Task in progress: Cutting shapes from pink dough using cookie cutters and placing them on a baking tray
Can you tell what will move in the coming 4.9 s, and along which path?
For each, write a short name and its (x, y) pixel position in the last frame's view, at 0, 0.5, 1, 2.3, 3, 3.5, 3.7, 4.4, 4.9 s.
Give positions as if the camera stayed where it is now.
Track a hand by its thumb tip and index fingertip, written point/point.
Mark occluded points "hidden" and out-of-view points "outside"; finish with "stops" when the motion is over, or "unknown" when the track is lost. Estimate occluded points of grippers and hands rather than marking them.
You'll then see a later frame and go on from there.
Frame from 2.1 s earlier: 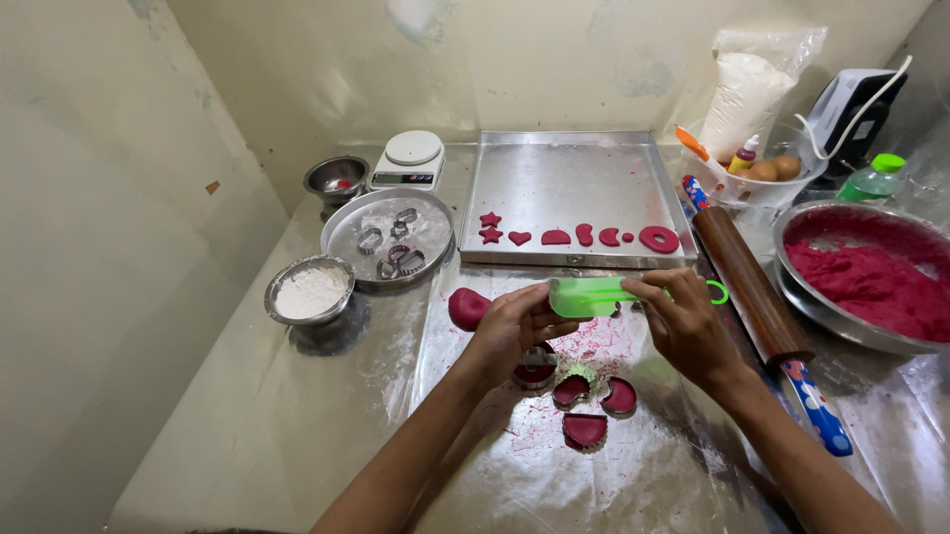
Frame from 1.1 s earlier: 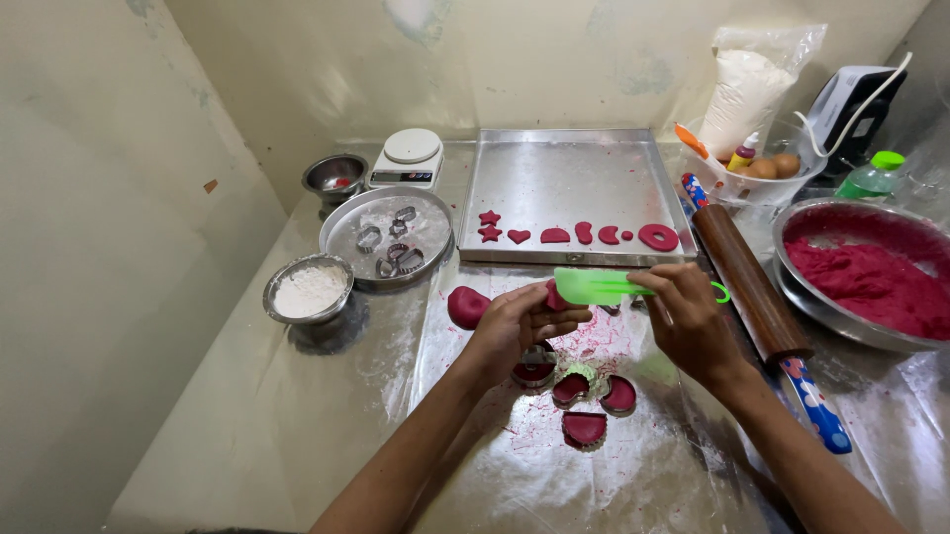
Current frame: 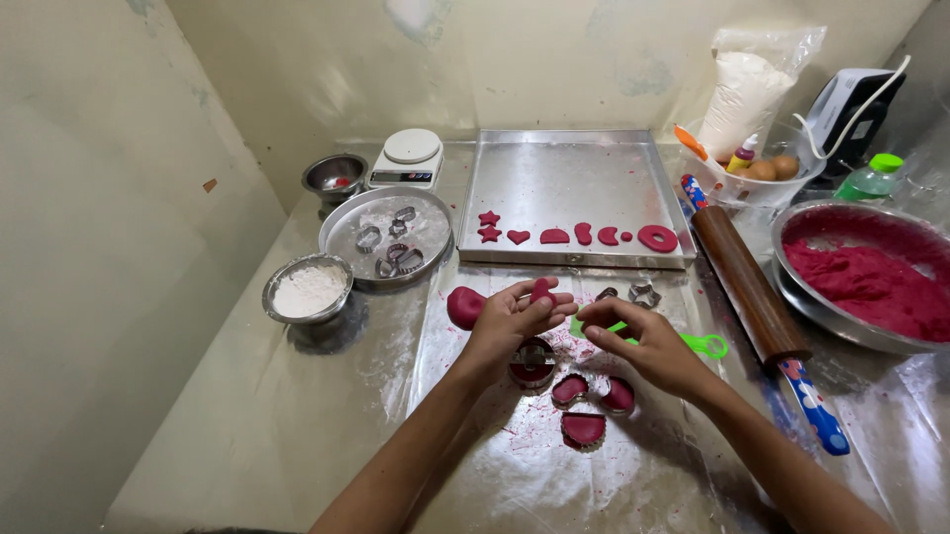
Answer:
heart-shaped pink dough piece: (543, 292) (575, 311) (589, 328) (591, 334) (594, 321) (589, 318) (585, 315) stops
left hand: (551, 298)/(555, 280) (563, 323)/(576, 282) (576, 341)/(581, 303) (578, 336)/(576, 324) (575, 311)/(575, 304) (586, 320)/(583, 308) (582, 316)/(577, 296) (585, 327)/(575, 293) (584, 326)/(577, 294)
right hand: (586, 333)/(575, 312) (607, 300)/(561, 316) (593, 327)/(588, 305) (591, 341)/(585, 312) (592, 333)/(591, 303) stops

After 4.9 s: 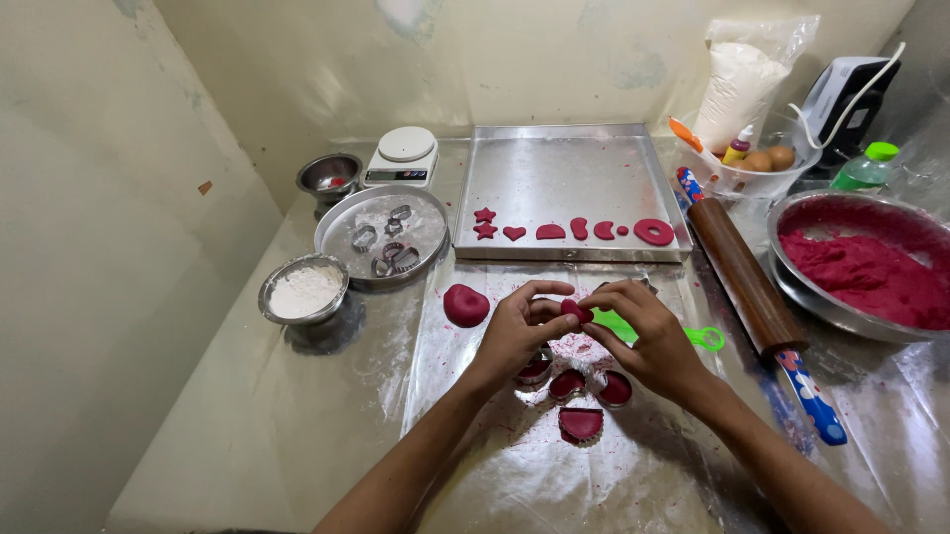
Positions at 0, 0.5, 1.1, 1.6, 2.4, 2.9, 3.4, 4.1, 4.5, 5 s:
heart-shaped pink dough piece: (576, 311) (574, 311) (587, 316) (591, 309) (591, 318) (594, 321) (589, 318) (591, 324) (592, 327) (594, 317)
left hand: (579, 322)/(572, 290) (582, 333)/(572, 290) (580, 334)/(571, 273) (582, 323)/(579, 305) (578, 316)/(575, 313) (579, 310)/(578, 304) (587, 327)/(586, 307) stops
right hand: (583, 325)/(579, 305) (581, 326)/(577, 302) (583, 325)/(582, 307) (592, 316)/(591, 301) (590, 318)/(587, 303) (589, 324)/(589, 303) (594, 319)/(593, 298) (592, 329)/(588, 300) (592, 330)/(589, 299) (600, 317)/(601, 291)

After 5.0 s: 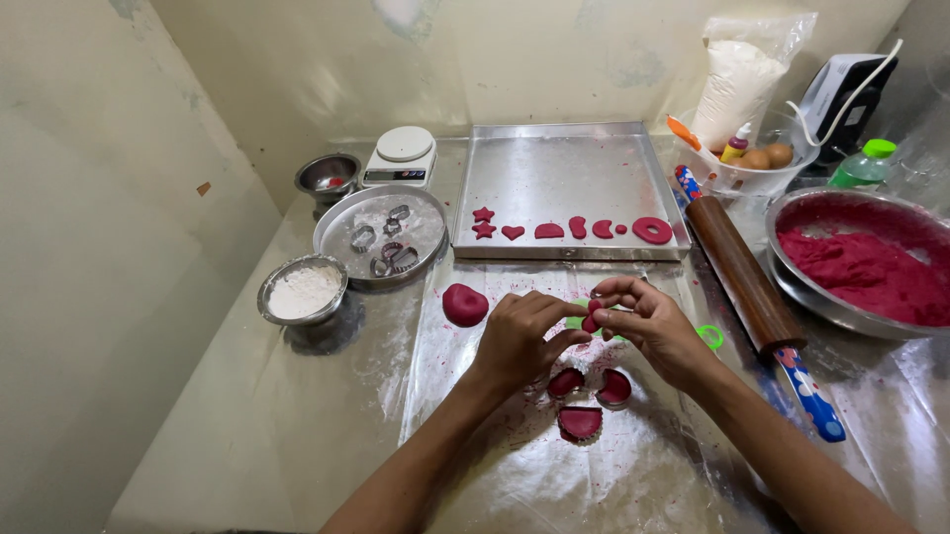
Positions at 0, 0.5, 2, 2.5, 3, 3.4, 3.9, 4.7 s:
heart-shaped pink dough piece: (592, 316) (590, 319) (512, 217) (509, 217) (516, 221) stops
left hand: (590, 333)/(585, 313) (585, 327)/(584, 311) (483, 274)/(488, 268) (488, 276)/(493, 270) (496, 279)/(495, 274) (540, 306)/(532, 308) (590, 428)/(583, 404) (586, 465)/(587, 370)
right hand: (598, 316)/(599, 290) (594, 325)/(592, 294) (506, 215)/(509, 196) (506, 220)/(505, 200) (539, 202)/(534, 194) (598, 287)/(610, 304) (644, 352)/(651, 340) (650, 335)/(655, 324)

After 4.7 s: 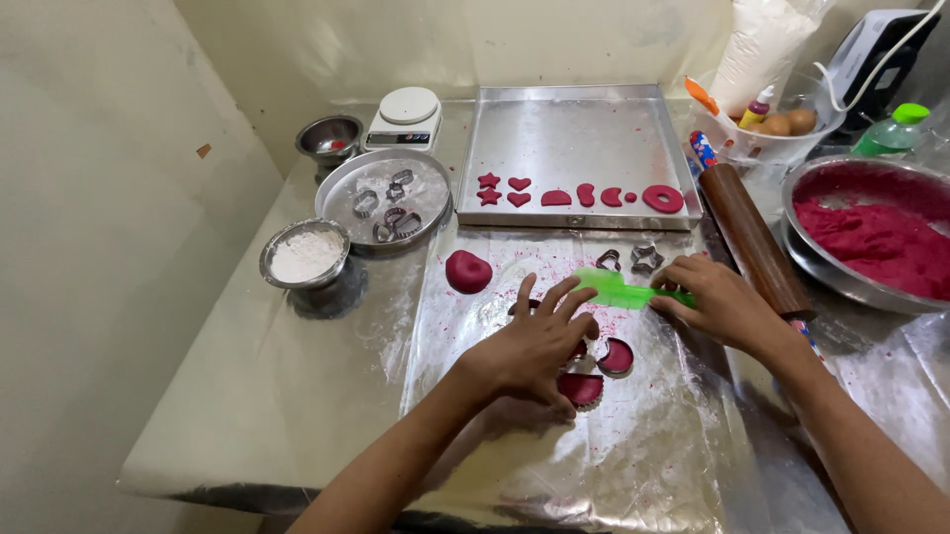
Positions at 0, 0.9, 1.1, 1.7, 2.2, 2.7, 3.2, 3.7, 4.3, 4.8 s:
left hand: (578, 428)/(583, 336) (572, 415)/(568, 312) (550, 402)/(570, 308) (558, 403)/(578, 310) (561, 409)/(579, 311) (585, 399)/(601, 361) (580, 420)/(592, 409) (531, 304)/(528, 294) (471, 276)/(460, 285) (459, 291)/(476, 277)

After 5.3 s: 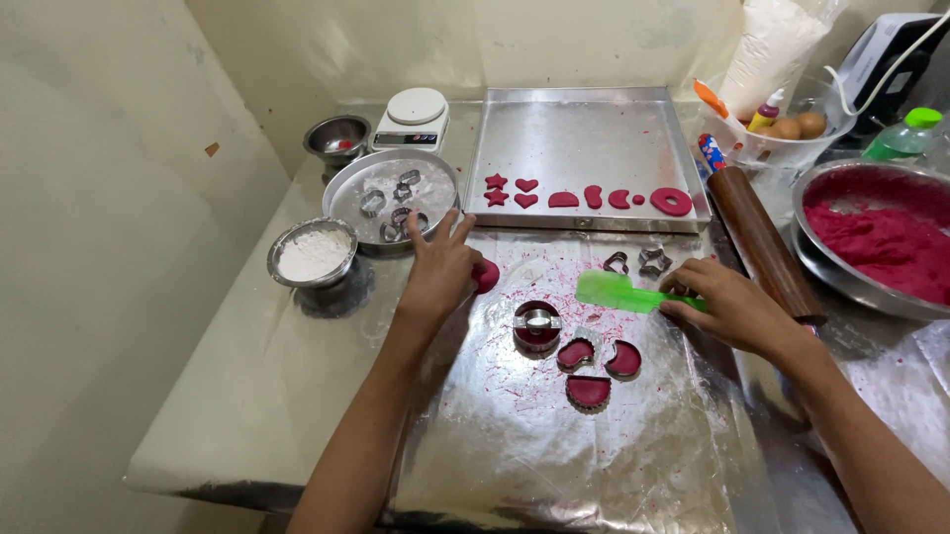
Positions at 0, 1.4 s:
left hand: (467, 279)/(480, 281) (479, 270)/(486, 255)

